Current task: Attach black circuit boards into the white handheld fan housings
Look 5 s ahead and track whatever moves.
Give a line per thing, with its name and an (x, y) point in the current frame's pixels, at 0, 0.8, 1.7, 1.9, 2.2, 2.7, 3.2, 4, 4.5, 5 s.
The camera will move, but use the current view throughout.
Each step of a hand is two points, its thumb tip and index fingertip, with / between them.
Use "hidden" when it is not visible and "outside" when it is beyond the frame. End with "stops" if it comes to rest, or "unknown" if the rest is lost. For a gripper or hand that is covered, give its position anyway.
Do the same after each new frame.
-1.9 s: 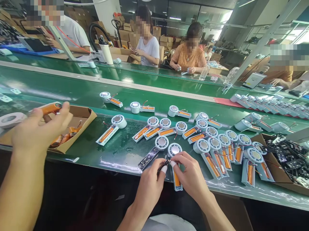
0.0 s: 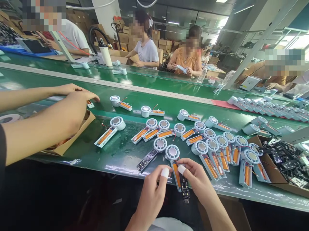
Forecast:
white handheld fan housing: (174, 163) (160, 154) (167, 159) (169, 160) (172, 159) (169, 159) (167, 159) (166, 158) (166, 154) (171, 160)
black circuit board: (185, 188) (180, 172) (173, 188) (181, 184) (182, 184) (177, 170) (177, 171) (176, 168) (172, 171) (172, 172)
left hand: (169, 169)/(174, 170) (162, 162)/(160, 153) (158, 156)/(170, 157) (165, 161)/(170, 155) (171, 164)/(173, 157) (172, 161)/(173, 164) (166, 159)/(171, 162) (167, 157)/(170, 160) (169, 162)/(165, 154) (172, 159)/(177, 160)
right hand: (177, 166)/(175, 165) (175, 171)/(176, 162) (164, 173)/(165, 197) (177, 166)/(174, 189) (181, 166)/(175, 185) (179, 177)/(177, 163) (181, 181)/(178, 165) (184, 180)/(178, 163) (175, 176)/(170, 158) (171, 188)/(177, 159)

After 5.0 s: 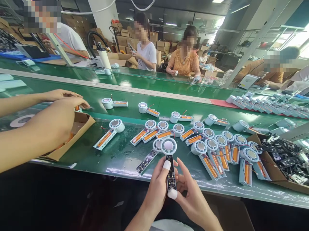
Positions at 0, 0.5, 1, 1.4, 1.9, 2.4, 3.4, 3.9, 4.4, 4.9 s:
white handheld fan housing: (169, 160) (176, 156) (180, 156) (179, 155) stops
black circuit board: (170, 173) (179, 166) (183, 166) (183, 164) (181, 163) (182, 163) (182, 164) (182, 165) (179, 160) (180, 160)
white fan housing with circuit board: (150, 157) (150, 157) (158, 155) (158, 154) (158, 154) (158, 153) (158, 153) (157, 154) (161, 154) (160, 155)
left hand: (171, 160)/(176, 161) (166, 163)/(170, 160) (153, 172)/(157, 162) (152, 172)/(156, 162) (154, 169)/(157, 158) (153, 167)/(156, 159) (153, 168)/(156, 159) (156, 170)/(156, 158) (159, 178)/(164, 165) (159, 180)/(163, 165)
right hand: (170, 189)/(175, 160) (184, 178)/(182, 162) (190, 175)/(184, 162) (188, 175)/(183, 164) (185, 174)/(180, 160) (184, 173)/(179, 161) (184, 172)/(179, 162) (184, 175)/(179, 159) (170, 172)/(173, 159) (173, 171)/(173, 159)

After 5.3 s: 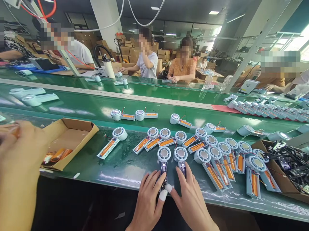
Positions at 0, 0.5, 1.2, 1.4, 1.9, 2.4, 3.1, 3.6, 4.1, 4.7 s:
black circuit board: (182, 169) (178, 166) stops
left hand: (162, 192)/(167, 174) (164, 192)/(167, 173) (165, 191)/(168, 173) (165, 190)/(168, 172) (166, 191)/(169, 173) (166, 191)/(168, 173) (167, 189)/(170, 172) stops

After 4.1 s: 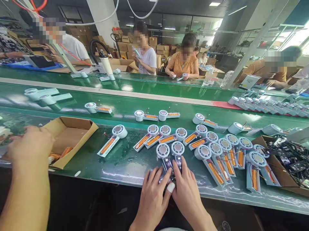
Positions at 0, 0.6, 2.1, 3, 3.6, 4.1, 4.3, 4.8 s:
left hand: (168, 185)/(172, 169) (169, 184)/(173, 168) (167, 178)/(171, 163) (168, 178)/(173, 164) (168, 182)/(174, 167) (166, 180)/(169, 163) (153, 173)/(155, 158) (141, 164)/(144, 154)
right hand: (178, 181)/(173, 163) (178, 181)/(173, 164) (176, 176)/(173, 161) (179, 177)/(174, 161) (180, 177)/(173, 163) (174, 175)/(173, 163) (169, 173)/(173, 164) (173, 171)/(174, 168)

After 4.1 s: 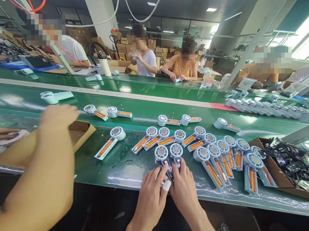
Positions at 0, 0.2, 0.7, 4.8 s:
white handheld fan housing: (177, 157) (177, 157) (176, 158) (210, 113)
white fan housing with circuit board: (165, 162) (165, 163) (166, 164) (203, 114)
white handheld fan housing: (168, 121) (168, 121) (168, 121) (188, 123)
white handheld fan housing: (190, 119) (190, 119) (190, 119) (196, 119)
left hand: (165, 182)/(168, 165) (152, 175)/(154, 160) (139, 166)/(142, 156) (148, 167)/(152, 163)
right hand: (173, 177)/(172, 165) (167, 175)/(171, 166) (172, 172)/(173, 170) (194, 119)/(193, 116)

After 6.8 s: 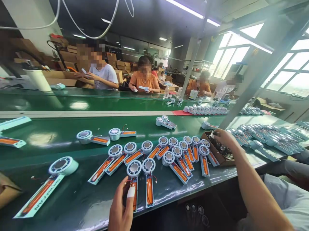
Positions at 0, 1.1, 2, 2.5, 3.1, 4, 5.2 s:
white handheld fan housing: (133, 180) (121, 194) stops
black circuit board: hidden (130, 199) (121, 209) (123, 205) (122, 204) (117, 208) (116, 210)
left hand: (130, 189)/(128, 178) (121, 205)/(131, 202) (123, 212)/(128, 215) (117, 218)/(125, 205) (120, 208)/(126, 217) (114, 217)/(123, 208) (115, 214)/(119, 202)
right hand: (212, 134)/(214, 133) (139, 193)/(133, 195) (133, 199)/(124, 204) (132, 200)/(126, 205) (132, 199)/(123, 206) (127, 199)/(117, 206) (129, 197)/(122, 203)

